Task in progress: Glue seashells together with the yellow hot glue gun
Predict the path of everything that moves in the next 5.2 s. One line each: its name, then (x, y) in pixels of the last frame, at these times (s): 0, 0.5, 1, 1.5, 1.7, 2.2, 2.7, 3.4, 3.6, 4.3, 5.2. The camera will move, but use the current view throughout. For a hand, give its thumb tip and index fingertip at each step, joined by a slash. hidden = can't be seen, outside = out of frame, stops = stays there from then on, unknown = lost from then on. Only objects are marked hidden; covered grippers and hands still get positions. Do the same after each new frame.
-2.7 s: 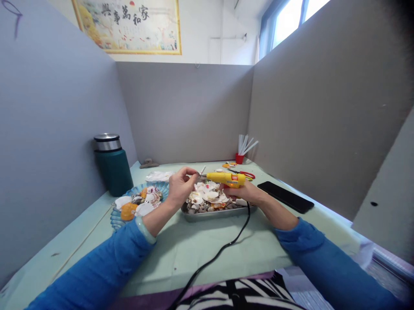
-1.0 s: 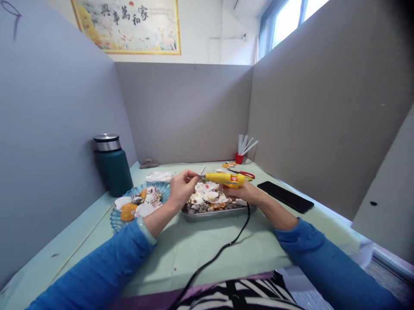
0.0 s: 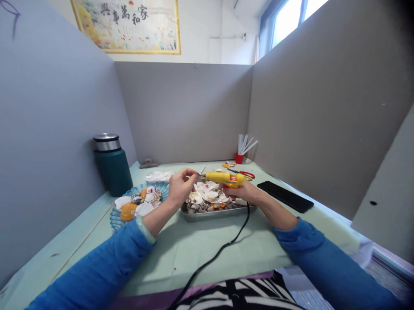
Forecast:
yellow hot glue gun: (227, 178) (227, 179) (226, 179) (226, 179) (226, 179) (226, 178) (222, 192) stops
small seashell craft piece: (197, 175) (199, 176) (197, 174) (197, 174) (197, 175) (200, 178) (194, 173) (189, 171) (189, 170) (198, 179) (199, 179)
left hand: (197, 175)/(197, 176) (199, 177)/(198, 179) (197, 175)/(196, 176) (196, 175)/(196, 176) (197, 175)/(197, 177) (200, 178)/(200, 180) (192, 174)/(193, 175) (190, 170)/(187, 170) (191, 171)/(187, 171) (201, 178)/(198, 179) (202, 179)/(198, 181)
right hand: (225, 193)/(222, 190) (224, 192)/(221, 190) (224, 192)/(220, 190) (224, 192)/(221, 190) (224, 191)/(221, 190) (223, 189)/(220, 187) (223, 200)/(228, 190) (197, 196)/(197, 199) (202, 180)/(199, 181) (206, 178)/(206, 177) (205, 180)/(204, 180)

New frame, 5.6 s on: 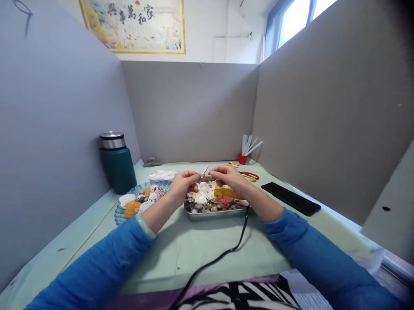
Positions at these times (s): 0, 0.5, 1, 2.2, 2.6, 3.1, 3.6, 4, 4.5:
tiny brown seashell: (204, 177) (198, 169) (197, 170) hidden hidden hidden hidden hidden hidden
left hand: (203, 177)/(200, 178) (196, 170)/(194, 171) (197, 171)/(194, 172) (209, 185)/(205, 185) (209, 186)/(207, 185) (209, 186)/(206, 186) (208, 186)/(205, 187) (209, 187)/(206, 187) (207, 182)/(204, 182)
right hand: (211, 174)/(210, 177) (192, 197)/(195, 195) (197, 198)/(196, 200) (212, 178)/(207, 176) (210, 181)/(208, 179) (211, 180)/(208, 181) (210, 182)/(207, 182) (209, 182)/(207, 182) (212, 174)/(208, 176)

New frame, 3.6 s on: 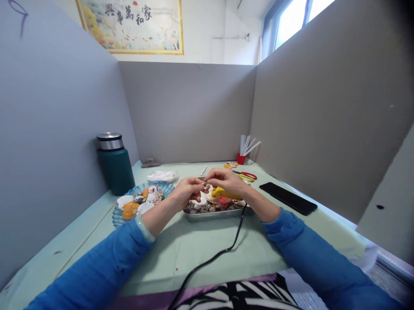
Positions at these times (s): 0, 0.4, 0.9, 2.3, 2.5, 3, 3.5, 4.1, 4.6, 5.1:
yellow hot glue gun: (224, 194) (224, 194) (224, 194) (224, 194) (224, 194) (224, 194) (224, 194) (224, 194) (224, 193) (222, 178)
right hand: (208, 182)/(205, 183) (208, 182)/(206, 183) (210, 175)/(206, 177) (208, 182)/(205, 181) (207, 183)/(205, 183) (207, 182)/(206, 182) (207, 182)/(206, 183) (207, 184)/(207, 183) (218, 191)/(223, 184) (221, 182)/(221, 180)

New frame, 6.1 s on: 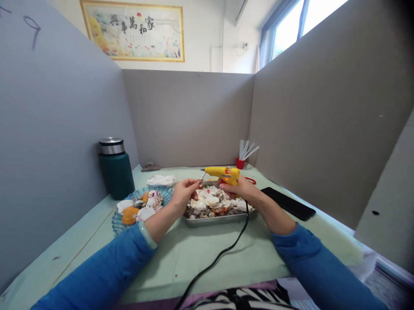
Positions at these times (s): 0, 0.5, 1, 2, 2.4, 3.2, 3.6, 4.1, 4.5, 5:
yellow hot glue gun: (224, 173) (225, 172) (226, 179) (224, 182) (224, 182) (219, 200) stops
small seashell craft piece: (201, 183) (200, 183) (198, 181) (200, 183) (201, 182) (208, 185) (211, 191) (212, 193) (211, 188) (212, 188)
left hand: (203, 183)/(199, 184) (203, 183)/(199, 184) (200, 183)/(197, 183) (203, 183)/(198, 185) (202, 183)/(198, 185) (208, 186)/(206, 188) (214, 194)/(212, 197) (214, 196)/(212, 198) (212, 189)/(212, 195) (212, 190)/(213, 192)
right hand: (220, 186)/(218, 185) (219, 184)/(217, 183) (223, 192)/(221, 189) (222, 195)/(219, 191) (223, 195)/(220, 190) (219, 184)/(217, 182) (217, 189)/(211, 191) (216, 192)/(213, 194) (216, 187)/(214, 189) (214, 189)/(212, 188)

